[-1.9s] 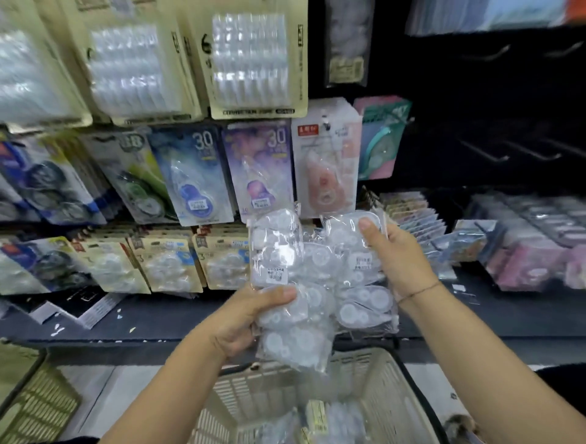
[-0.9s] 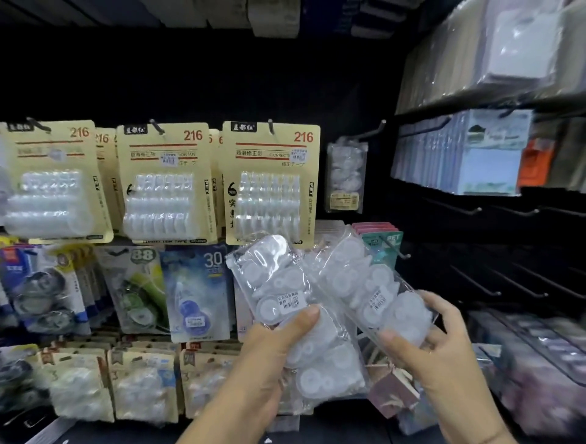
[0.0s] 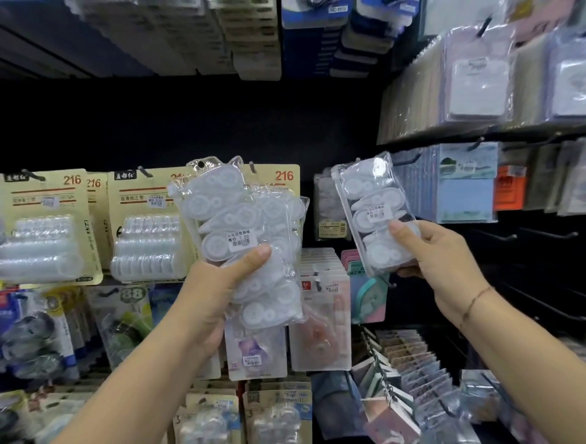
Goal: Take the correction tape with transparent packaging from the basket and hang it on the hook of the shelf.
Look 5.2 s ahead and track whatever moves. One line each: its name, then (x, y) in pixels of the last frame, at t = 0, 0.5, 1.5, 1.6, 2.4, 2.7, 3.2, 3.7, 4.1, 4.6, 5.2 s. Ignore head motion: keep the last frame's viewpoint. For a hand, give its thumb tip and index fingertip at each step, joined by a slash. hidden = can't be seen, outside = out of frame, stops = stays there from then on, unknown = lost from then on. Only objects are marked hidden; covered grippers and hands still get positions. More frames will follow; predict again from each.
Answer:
clear correction tape pack: (375, 214) (381, 216) (354, 214) (344, 211) (333, 204) (333, 204) hidden hidden hidden hidden hidden
clear correction tape pack: hidden hidden hidden hidden (266, 249) (297, 263) (358, 231) (373, 213) (363, 218) (337, 206) (335, 208)
bunch of clear correction tape packs: (245, 245) (251, 253) (251, 241) (249, 234) (273, 271) (299, 303) (288, 295) (273, 280) (274, 275) (269, 262) (279, 267)
left hand: (268, 253)/(267, 238) (274, 260)/(272, 246) (275, 246)/(272, 231) (271, 241)/(268, 225) (301, 251)/(301, 247) (298, 246)/(321, 263) (301, 272)/(291, 263) (286, 255)/(272, 243) (287, 253)/(274, 241) (278, 247)/(270, 231) (297, 246)/(290, 239)
right hand: (391, 221)/(384, 233) (395, 226)/(388, 237) (363, 222)/(359, 234) (348, 218)/(346, 229) (293, 265)/(303, 234) (301, 302)/(325, 270) (361, 252)/(370, 234) (379, 228)/(386, 210) (369, 231)/(372, 220) (335, 220)/(343, 230) (287, 277)/(310, 250)

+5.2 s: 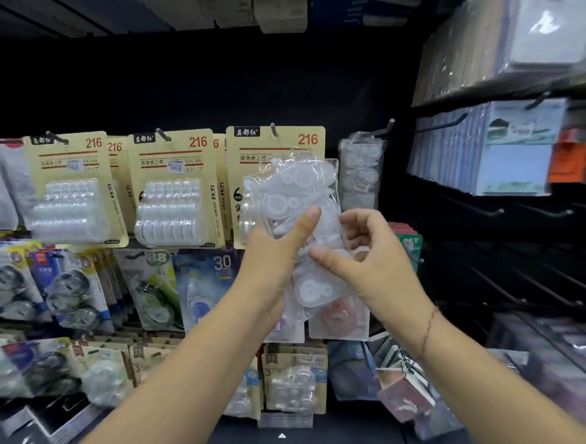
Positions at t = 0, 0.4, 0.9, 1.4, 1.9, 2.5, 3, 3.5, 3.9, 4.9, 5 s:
clear correction tape pack: (302, 224) (318, 242) (352, 225) (396, 179) (391, 188) (361, 175) (367, 171) (367, 171) hidden hidden hidden
clear correction tape pack: hidden hidden hidden hidden hidden hidden (310, 235) (337, 242) (391, 189) (376, 183) (369, 181)
bunch of clear correction tape packs: (300, 236) (309, 248) (290, 246) (287, 243) (288, 239) (283, 235) (303, 247) (311, 236) (295, 224) (290, 233) (290, 234)
left hand: (321, 215)/(312, 208) (339, 210)/(312, 214) (306, 212)/(306, 222) (289, 211)/(288, 209) (291, 206)/(290, 205) (288, 208)/(290, 203) (314, 216)/(307, 218) (329, 219)/(318, 223) (293, 215)/(300, 211) (291, 219)/(296, 213) (290, 221)/(296, 215)
right hand: (309, 247)/(334, 220) (322, 262)/(344, 240) (353, 235)/(354, 236) (403, 179)/(408, 184) (398, 184)/(400, 194) (364, 185)/(377, 199) (316, 250)/(332, 229) (341, 245)/(356, 240) (398, 179)/(411, 181) (385, 176)/(389, 183) (378, 177)/(380, 185)

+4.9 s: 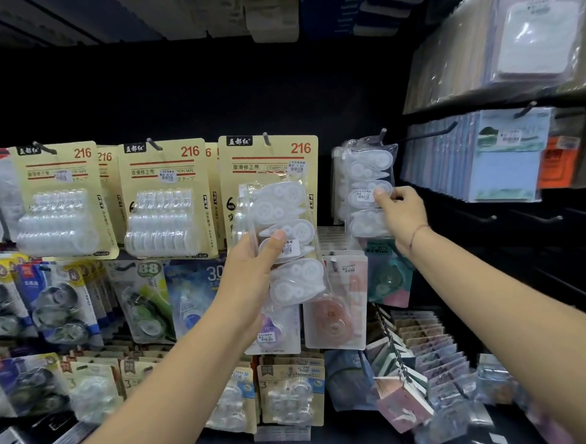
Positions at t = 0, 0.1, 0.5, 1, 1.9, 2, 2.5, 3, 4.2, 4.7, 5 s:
bunch of clear correction tape packs: (284, 243) (284, 244) (286, 242) (358, 194) (363, 192) (360, 188) (357, 197) stops
left hand: (285, 229)/(290, 222) (284, 230)/(290, 224) (285, 229)/(289, 227) (326, 164)/(318, 151) (290, 159)/(267, 122) (290, 160)/(267, 121) (282, 218)/(260, 180) outside outside outside outside
right hand: (378, 184)/(383, 190) (371, 184)/(374, 192) (366, 182)/(384, 183) (373, 172)/(363, 199) (372, 186)/(367, 206) (367, 185)/(365, 205) (363, 213)/(382, 204) outside outside outside outside

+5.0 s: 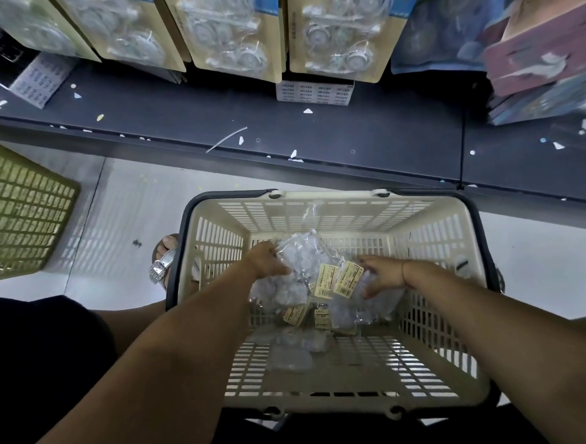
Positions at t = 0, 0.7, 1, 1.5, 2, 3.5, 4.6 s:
clear correction tape pack with yellow label: (364, 291) (373, 309) (377, 279) (391, 311) (504, 306) outside hidden
bunch of clear correction tape packs: (300, 261) (300, 268) (293, 266) (284, 261) (333, 225) (302, 160) (393, 106)
left hand: (288, 272)/(280, 263) (306, 280)/(296, 284) (297, 278)/(284, 276) (298, 279)/(266, 242) (375, 261)/(333, 189) (317, 109)/(304, 131) (474, 121)/(421, 81)
right hand: (361, 293)/(345, 265) (358, 307)/(359, 292) (366, 270)/(372, 257) (376, 269)/(376, 244) (486, 235)/(428, 186) (484, 214)/(438, 162) (498, 58)/(585, 23)

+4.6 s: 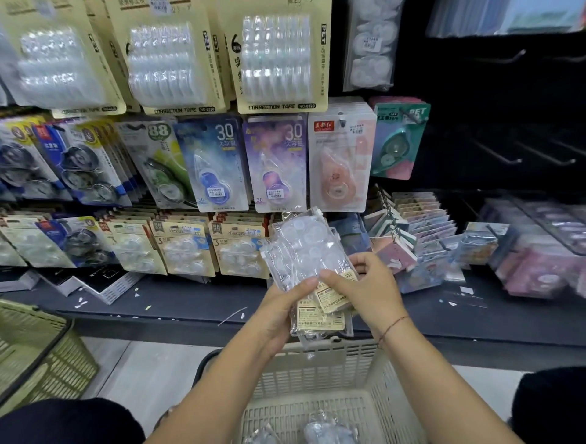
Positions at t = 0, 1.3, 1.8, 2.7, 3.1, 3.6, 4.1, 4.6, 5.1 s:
clear correction tape pack with yellow label: (318, 261) outside (414, 14) outside outside hidden hidden hidden hidden
clear correction tape pack with yellow label: hidden (263, 55) (272, 58) (316, 79) (345, 82) (402, 31) (415, 4) (401, 28) (379, 37)
bunch of clear correction tape packs: (302, 284) (242, 43) (255, 46) (279, 69) (306, 60) (292, 94) stops
left hand: (323, 286)/(319, 275) (273, 63)/(263, 47) (283, 65)/(274, 51) (319, 96)/(310, 73) (356, 55)/(333, 73) (298, 63)/(306, 83) (296, 63)/(304, 76) (297, 60)/(306, 69) (295, 68)/(308, 80)
right hand: (321, 270)/(341, 261) outside (433, 8)/outside (341, 64)/(345, 62) (352, 74)/(365, 67) (419, 8)/(425, 6) outside (415, 6)/(416, 14) (384, 38)/(400, 50)

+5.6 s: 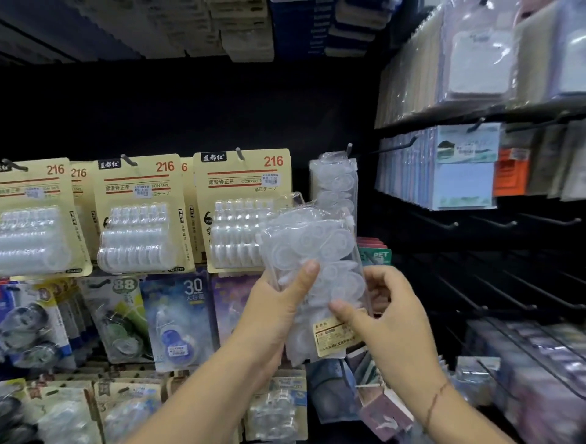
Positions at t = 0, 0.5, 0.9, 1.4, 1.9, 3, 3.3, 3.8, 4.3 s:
clear correction tape pack with yellow label: (328, 284) (411, 208) (420, 196) (428, 198) (418, 203) (368, 194) (366, 193) (381, 164) (381, 164)
bunch of clear correction tape packs: (300, 279) (312, 246) (309, 234) (311, 230) (311, 231) (309, 183) (310, 193) (334, 211) (336, 222)
left hand: (327, 258)/(319, 259) (310, 213)/(323, 228) (312, 193)/(314, 215) (314, 199)/(320, 216) (314, 199)/(317, 214) (304, 153)/(317, 166) (310, 163)/(322, 176) (335, 182)/(346, 192) (343, 190)/(345, 202)
right hand: (325, 302)/(348, 278) (424, 203)/(437, 199) (431, 191)/(448, 185) (440, 194)/(460, 188) (427, 199)/(445, 194) (368, 202)/(370, 216) (364, 200)/(366, 215) (375, 219)/(373, 212) (339, 247)/(367, 224)

